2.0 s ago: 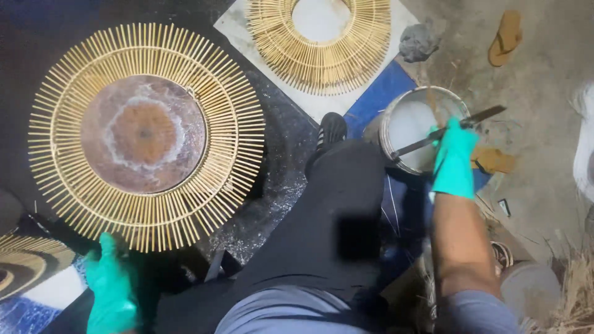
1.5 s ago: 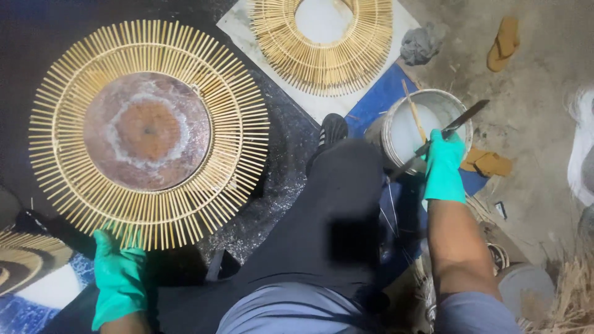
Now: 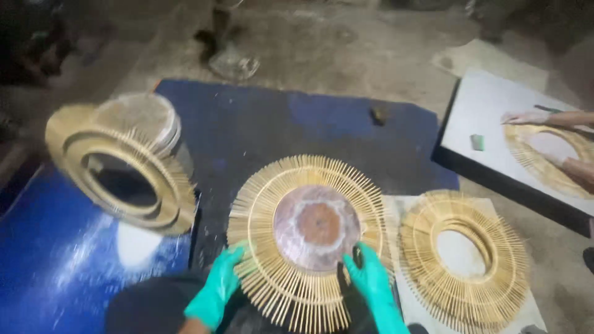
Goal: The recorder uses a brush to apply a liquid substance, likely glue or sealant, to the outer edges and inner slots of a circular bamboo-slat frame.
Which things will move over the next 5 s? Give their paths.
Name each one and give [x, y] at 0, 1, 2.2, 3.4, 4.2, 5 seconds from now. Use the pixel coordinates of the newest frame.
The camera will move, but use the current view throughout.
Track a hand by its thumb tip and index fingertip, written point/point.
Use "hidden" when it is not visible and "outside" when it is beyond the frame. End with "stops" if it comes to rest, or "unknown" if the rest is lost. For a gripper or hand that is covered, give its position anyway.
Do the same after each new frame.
round bamboo-slat sunburst frame: [311, 239] [380, 231] [473, 317] [320, 227] [315, 226] [320, 223]
brown round disc with wooden block: [316, 227] [400, 243] [472, 288] [321, 224] stops
left hand: [241, 251]/[251, 246] [343, 273]/[347, 254] [492, 292]/[452, 268] [332, 264]/[306, 218] [317, 262]/[299, 218] [332, 262]/[305, 215]
right hand: [346, 261]/[362, 248] [410, 251]/[388, 252] outside outside outside outside

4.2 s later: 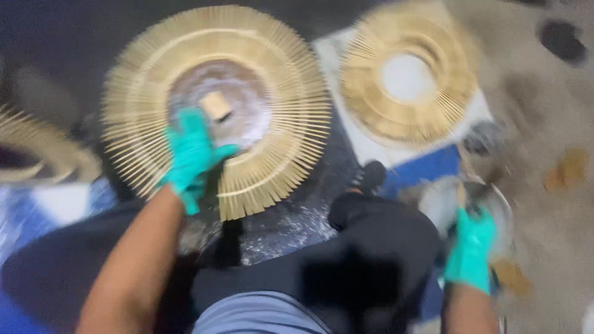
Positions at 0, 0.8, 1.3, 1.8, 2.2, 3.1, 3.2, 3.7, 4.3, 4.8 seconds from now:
long dark metal blade: [483, 193] [496, 252] [328, 187] [323, 198] [323, 191] [320, 194] [321, 190] [319, 192] [322, 190] [316, 201]
left hand: [236, 150]/[194, 110] [248, 145]/[197, 104] [238, 153]/[200, 101] [228, 144]/[200, 99] [238, 147]/[199, 104] [238, 147]/[191, 107] [238, 148]/[194, 109] [240, 148]/[201, 111] [236, 152]/[201, 108] [236, 153]/[200, 113]
right hand: [457, 207]/[460, 207] [545, 210]/[530, 207] [339, 164]/[340, 154] [333, 170]/[339, 157] [334, 166]/[339, 154] [332, 168]/[337, 155] [334, 164]/[340, 153] [329, 166]/[332, 155] [333, 163]/[338, 152] [326, 171]/[333, 157]

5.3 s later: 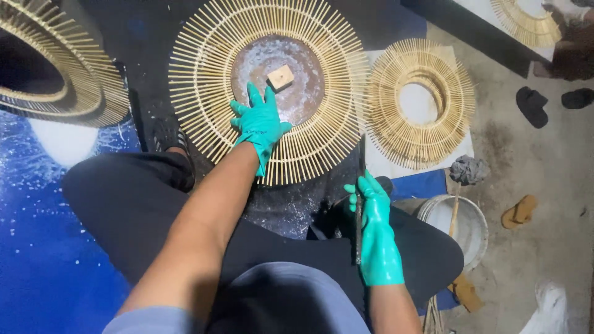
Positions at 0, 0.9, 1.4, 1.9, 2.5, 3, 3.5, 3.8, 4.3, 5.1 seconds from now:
round bamboo-slat sunburst frame: [273, 83] [278, 85] [281, 87] [283, 84] [282, 86] [280, 86] [283, 86] [285, 86] [287, 88] [289, 89]
brown round disc with wooden block: [278, 81] [281, 82] [284, 83] [285, 81] [285, 84] [285, 83] [286, 84] [288, 83] stops
long dark metal blade: [360, 199] [361, 188] [361, 186] [362, 180] [364, 188] [366, 198] [363, 188] [362, 188] [365, 183] [364, 190]
right hand: [364, 181]/[366, 171] [363, 170]/[366, 161] [361, 168]/[364, 160] [369, 165]/[374, 157] [365, 169]/[364, 159] [369, 181]/[369, 171] [366, 172]/[369, 164] [366, 170]/[371, 161] [369, 168]/[374, 160] [375, 169]/[378, 160]

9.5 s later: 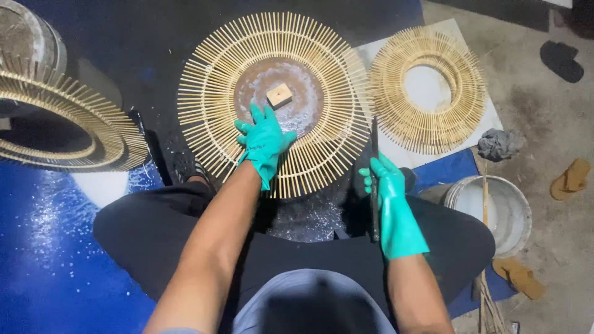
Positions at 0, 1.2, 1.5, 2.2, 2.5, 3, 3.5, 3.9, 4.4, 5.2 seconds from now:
brown round disc with wooden block: [279, 99] [264, 101] [265, 103] [278, 103] [276, 102] [275, 102] [273, 102] stops
long dark metal blade: [375, 179] [368, 196] [371, 194] [376, 193] [374, 190] [375, 187] [375, 193] [376, 189] [372, 186] [371, 188]
right hand: [377, 160]/[382, 150] [365, 176]/[364, 171] [371, 173]/[371, 169] [372, 172]/[370, 162] [375, 172]/[380, 162] [374, 169]/[377, 161] [368, 174]/[369, 165] [371, 169]/[370, 159] [375, 170]/[378, 161] [369, 169]/[374, 159]

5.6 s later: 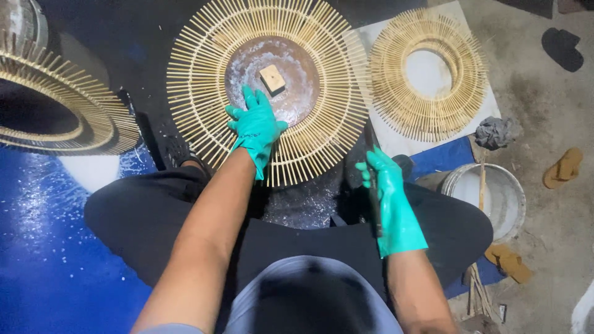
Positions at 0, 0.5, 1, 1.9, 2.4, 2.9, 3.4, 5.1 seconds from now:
round bamboo-slat sunburst frame: [270, 86] [269, 89] [269, 86] [274, 84] [271, 88] [255, 98] [271, 90] outside
long dark metal blade: [373, 177] [374, 172] [372, 179] [368, 171] [398, 104] [314, 44] [375, 43] hidden
left hand: [286, 128]/[257, 90] [290, 128]/[257, 95] [286, 121]/[254, 93] [265, 120]/[252, 93] [201, 137]/[207, 134] [206, 139]/[208, 128] [202, 132]/[210, 121] [50, 100]/[39, 113]
right hand: [369, 155]/[373, 146] [373, 155]/[376, 145] [366, 154]/[370, 146] [371, 146]/[373, 136] [370, 125]/[370, 113] [284, 63]/[295, 48] [354, 63]/[364, 50] unknown

